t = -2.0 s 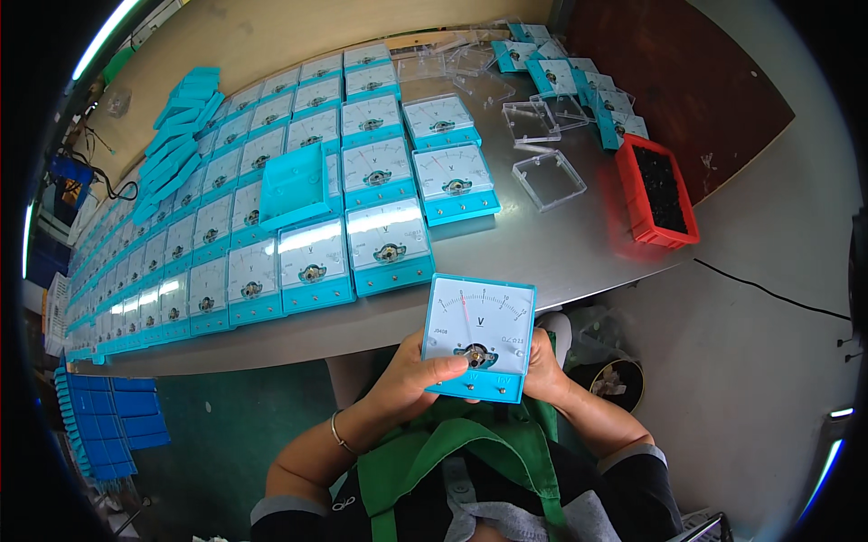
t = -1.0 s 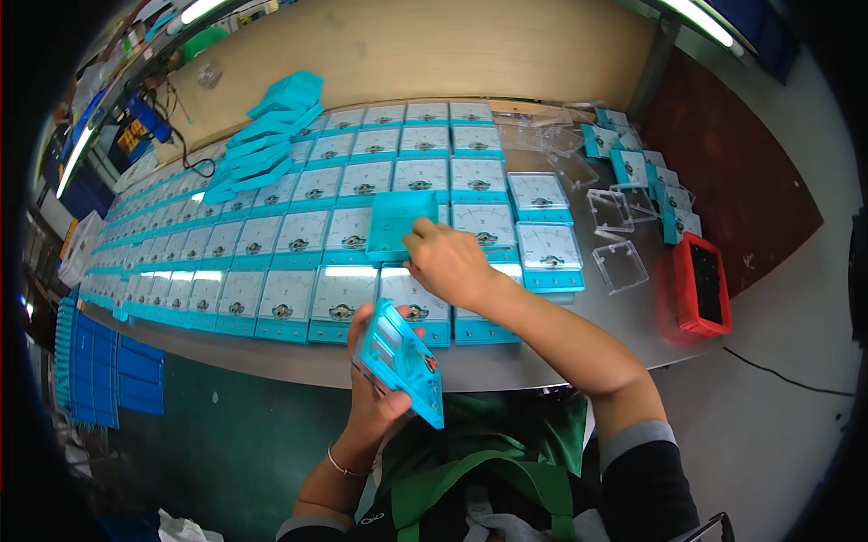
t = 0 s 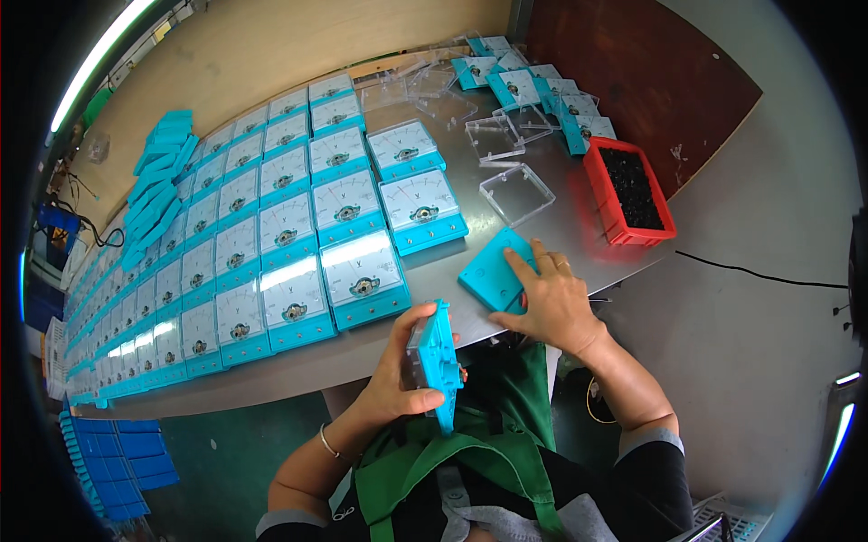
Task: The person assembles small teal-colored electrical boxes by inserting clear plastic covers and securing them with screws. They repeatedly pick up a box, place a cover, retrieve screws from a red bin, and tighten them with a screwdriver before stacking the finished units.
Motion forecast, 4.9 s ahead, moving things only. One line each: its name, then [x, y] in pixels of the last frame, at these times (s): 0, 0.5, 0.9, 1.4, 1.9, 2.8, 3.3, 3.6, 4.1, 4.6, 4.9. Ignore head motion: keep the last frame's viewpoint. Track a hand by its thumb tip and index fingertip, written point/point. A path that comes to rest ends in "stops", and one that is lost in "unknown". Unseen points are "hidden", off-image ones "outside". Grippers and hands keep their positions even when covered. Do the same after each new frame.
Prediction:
teal voltmeter with clear cover: [434, 363] [410, 351] [425, 358] [473, 306] [443, 269] [444, 228] [420, 174] [405, 149] [400, 144] stops
teal plastic back case: [499, 271] [450, 331] [439, 341] [478, 313] hidden hidden hidden hidden hidden hidden hidden
assembled teal voltmeter: [422, 211] [422, 211] [422, 211] [422, 211] [422, 211] [410, 155] [389, 120] [383, 103] stops
assembled teal voltmeter: [406, 150] [406, 150] [406, 150] [406, 150] [406, 150] [406, 150] [378, 91] [375, 76] stops
teal voltmeter with white dial: [515, 89] [515, 89] [515, 89] [515, 89] [515, 89] [515, 89] [515, 89] [515, 89] [518, 83] [528, 64] [450, 175]
red-handled screwdriver: [523, 271] [496, 334] [493, 364] [545, 283] hidden hidden hidden hidden [551, 119] [554, 152] [556, 196]
bunch of clear plastic covers: [411, 87] [411, 87] [411, 87] [411, 87] [411, 87] [449, 71] [430, 81] stops
left hand: [441, 397]/[424, 299] [416, 368]/[390, 284] [455, 407]/[407, 297] [490, 366]/[485, 297] [450, 328]/[467, 272] [442, 259]/[446, 199] [417, 197]/[421, 149] [401, 169]/[401, 129] [391, 159]/[396, 123] [407, 151]/[406, 131] [431, 182]/[466, 190]
right hand: [501, 315]/[514, 253] [478, 353]/[454, 292] [462, 410]/[449, 312] [504, 301]/[504, 268] [431, 131]/[424, 112] [472, 83]/[462, 74] [385, 106]/[400, 102] [382, 92]/[394, 85] [494, 103]/[501, 101] [542, 74]/[548, 75] [493, 227]/[486, 202]

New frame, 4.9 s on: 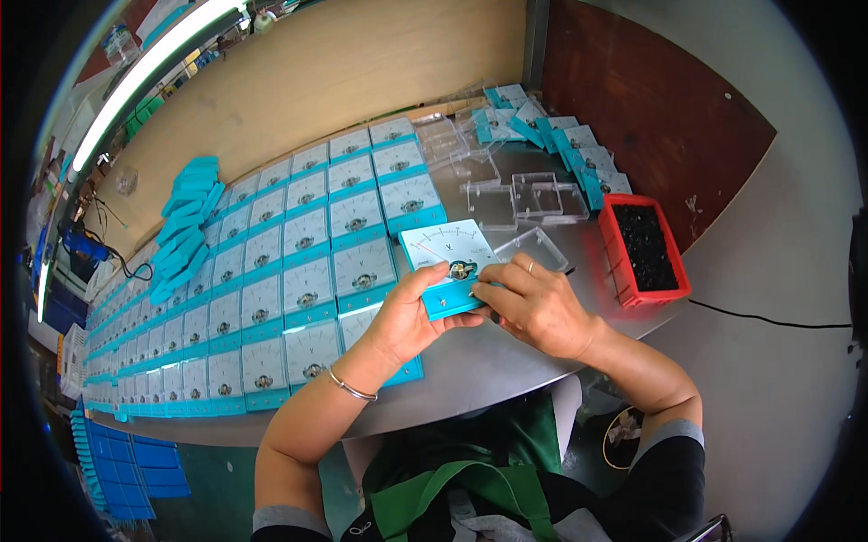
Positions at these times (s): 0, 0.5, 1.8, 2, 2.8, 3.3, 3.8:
teal voltmeter with white dial: [452, 267] [453, 375] [495, 444] [514, 438] [496, 425] stops
clear plastic cover: [534, 252] [534, 252] [530, 318] [513, 361] [487, 359] stops
red-handled screwdriver: [559, 275] [503, 355] [562, 290] [480, 320] [646, 252] [525, 367] [516, 382]
left hand: [439, 263]/[474, 266] [454, 385]/[460, 366] [477, 458]/[491, 440] [479, 449]/[502, 432] [481, 444]/[504, 417] [475, 447]/[497, 421] [477, 448]/[497, 425]
right hand: [498, 306]/[490, 285] [521, 342]/[506, 315] [544, 307]/[543, 305] [487, 336]/[489, 332] [646, 261]/[646, 254] [512, 376]/[506, 368] [501, 385]/[500, 379]

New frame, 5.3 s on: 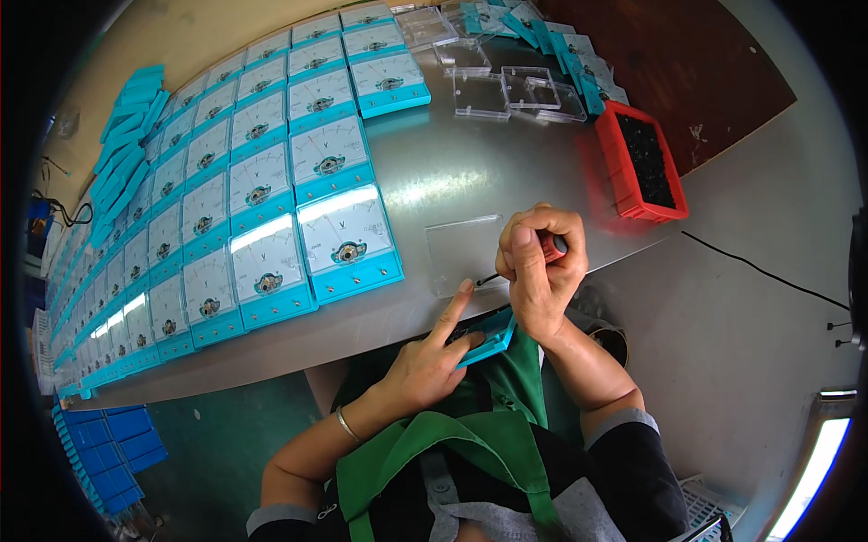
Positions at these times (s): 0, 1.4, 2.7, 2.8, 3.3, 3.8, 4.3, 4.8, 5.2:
teal voltmeter with white dial: [486, 337] [438, 288] [456, 306] [457, 305] [451, 306] [453, 321] [445, 266] [323, 312] [117, 282]
clear plastic cover: [465, 255] [436, 265] [458, 290] [459, 289] [453, 291] [455, 308] [435, 276] [291, 305] hidden
red-handled screwdriver: [532, 256] [501, 273] hidden hidden hidden [558, 250] [512, 330] [416, 177] [201, 123]
left hand: [457, 365]/[480, 340] [367, 271]/[425, 267] [442, 343]/[449, 292] [441, 343]/[448, 293] [440, 343]/[446, 296] [450, 359]/[448, 313] [451, 359]/[340, 241] [287, 349]/[303, 217] [90, 292]/[104, 256]
right hand: [522, 230]/[528, 225] [466, 323]/[452, 248] [454, 343]/[452, 329] [454, 344]/[452, 329] [453, 342]/[447, 322] [517, 244]/[507, 234] [477, 331]/[500, 313] [386, 206]/[367, 165] [190, 147]/[184, 129]

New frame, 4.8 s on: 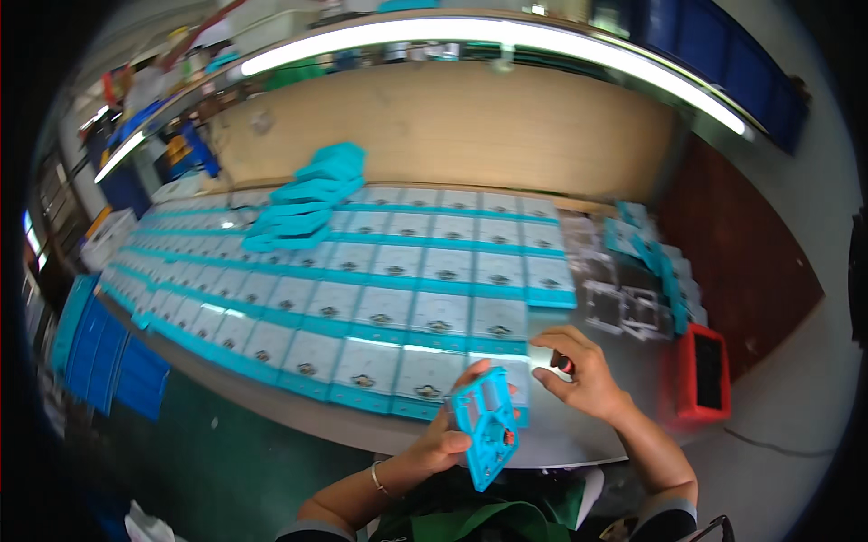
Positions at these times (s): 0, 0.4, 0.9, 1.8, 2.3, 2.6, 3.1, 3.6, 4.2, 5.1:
teal voltmeter with white dial: [486, 425] [276, 304] [288, 257] [390, 316] [510, 440] [549, 444] [557, 439] [570, 418] [559, 368] [553, 329]
clear plastic cover: [464, 413] hidden hidden hidden [486, 424] [543, 433] [548, 429] [562, 423] [563, 357] [554, 321]
red-handled screwdriver: [564, 363] [406, 241] [319, 187] [503, 233] [627, 390] [616, 424] [604, 451] [605, 465] [631, 439] [662, 403]
teal plastic back case: hidden [284, 192] [291, 190] [471, 220] [593, 408] [606, 412] [592, 434] [595, 408] [563, 378] [556, 359]
stack of teal back cases: [293, 221] [293, 221] [303, 219] [451, 248] stops
teal voltmeter with white dial: [690, 312] [690, 312] [690, 312] [690, 312] [690, 312] [690, 312] [690, 312] [690, 312] [690, 312] [615, 374]
clear plastic cover: hidden hidden hidden hidden hidden hidden [644, 308] [644, 308] [644, 308] [590, 382]
left hand: [465, 438]/[484, 361] [246, 289]/[269, 273] [260, 241]/[285, 235] [352, 281]/[390, 278] [493, 437]/[524, 375] [558, 459]/[553, 387] [566, 452]/[555, 385] [583, 447]/[574, 386] [537, 402]/[573, 371] [578, 343]/[616, 366]
right hand: [538, 375]/[537, 345] [389, 254]/[387, 235] [303, 199]/[315, 185] [494, 233]/[497, 229] [605, 394]/[618, 376] [589, 433]/[603, 388] [585, 465]/[585, 408] [572, 466]/[606, 415] [630, 329]/[637, 328] [613, 414]/[617, 388]

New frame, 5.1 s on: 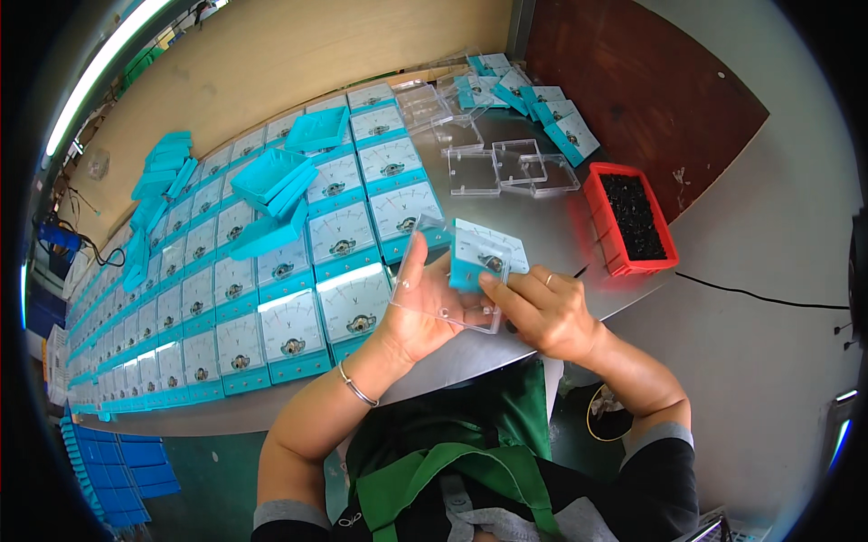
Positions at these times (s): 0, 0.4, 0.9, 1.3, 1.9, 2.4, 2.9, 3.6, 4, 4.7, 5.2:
red-handled screwdriver: [570, 278] [570, 309] [545, 267] [556, 264] [627, 223] [613, 247] [506, 343] [510, 285] [508, 310] [511, 322] [525, 328]
teal voltmeter with white dial: [486, 257] [448, 320] [456, 358] [441, 338] [521, 383] [491, 398] [486, 394] [489, 392] [483, 391] [489, 398] [442, 367]
clear plastic cover: [452, 278] [529, 296] [496, 294] [503, 292] [492, 307] [473, 318] [466, 315] [460, 313] [462, 315] [461, 312] [452, 313]
small black screw: hidden hidden hidden hidden hidden [586, 251] [475, 345] [472, 342] [469, 339] [467, 334] hidden
left hand: [417, 235]/[487, 246] [436, 335]/[442, 316] [456, 382]/[458, 358] [441, 363]/[444, 336] [502, 405]/[510, 383] [473, 423]/[485, 403] [466, 414]/[476, 394] [468, 414]/[476, 395] [466, 415]/[474, 393] [467, 415]/[478, 395] [439, 390]/[444, 366]
right hand: [508, 305]/[495, 275] [540, 292]/[539, 305] [527, 275]/[515, 251] [495, 272]/[532, 268] [623, 231]/[622, 225] [591, 245]/[587, 240] [490, 349]/[487, 339] [478, 336]/[470, 309] [486, 284]/[475, 276] [499, 288]/[490, 285] [550, 299]/[538, 273]

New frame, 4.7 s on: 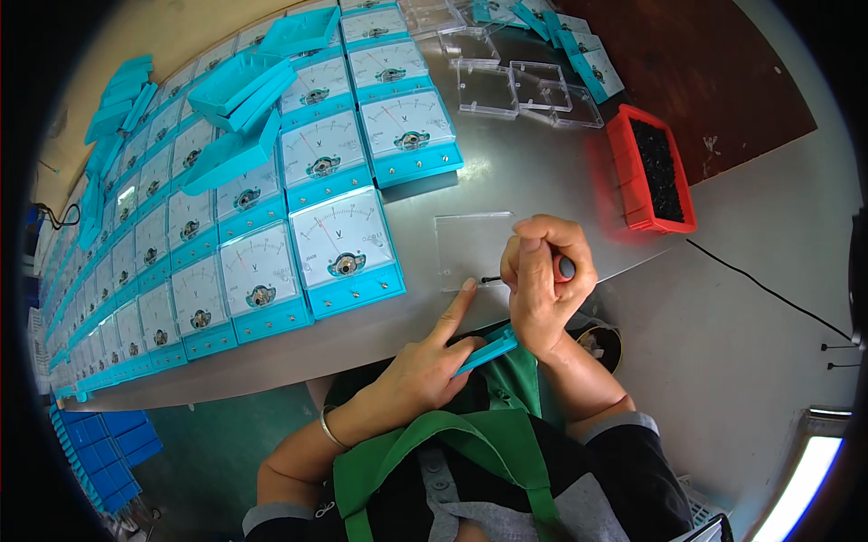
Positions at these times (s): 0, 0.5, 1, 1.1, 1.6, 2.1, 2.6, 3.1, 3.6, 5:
red-handled screwdriver: [540, 271] [583, 290] [530, 297] [516, 288] [545, 238] [530, 287] [521, 303] [533, 294] hidden hidden
teal voltmeter with white dial: [488, 348] [442, 317] [464, 323] [461, 317] [427, 281] [455, 297] [459, 302] [457, 296] [461, 309] [285, 292]
clear plastic cover: [475, 251] [476, 255] [476, 255] [476, 255] [509, 218] [456, 276] [458, 282] [456, 279] [462, 290] [261, 287]
left hand: [467, 369]/[479, 346] [443, 346]/[445, 313] [465, 353]/[464, 330] [460, 347]/[459, 328] [425, 305]/[430, 273] [382, 276]/[443, 273] [448, 317]/[459, 294] [450, 331]/[460, 293] [454, 346]/[462, 306] [286, 323]/[224, 223]
right hand: [528, 227]/[518, 222] [623, 259]/[609, 222] [545, 228]/[517, 219] [535, 220]/[508, 212] [511, 259]/[514, 203] [487, 331]/[470, 267] [488, 333]/[480, 266] [501, 305]/[496, 310] [472, 335]/[462, 325] [324, 346]/[321, 296]

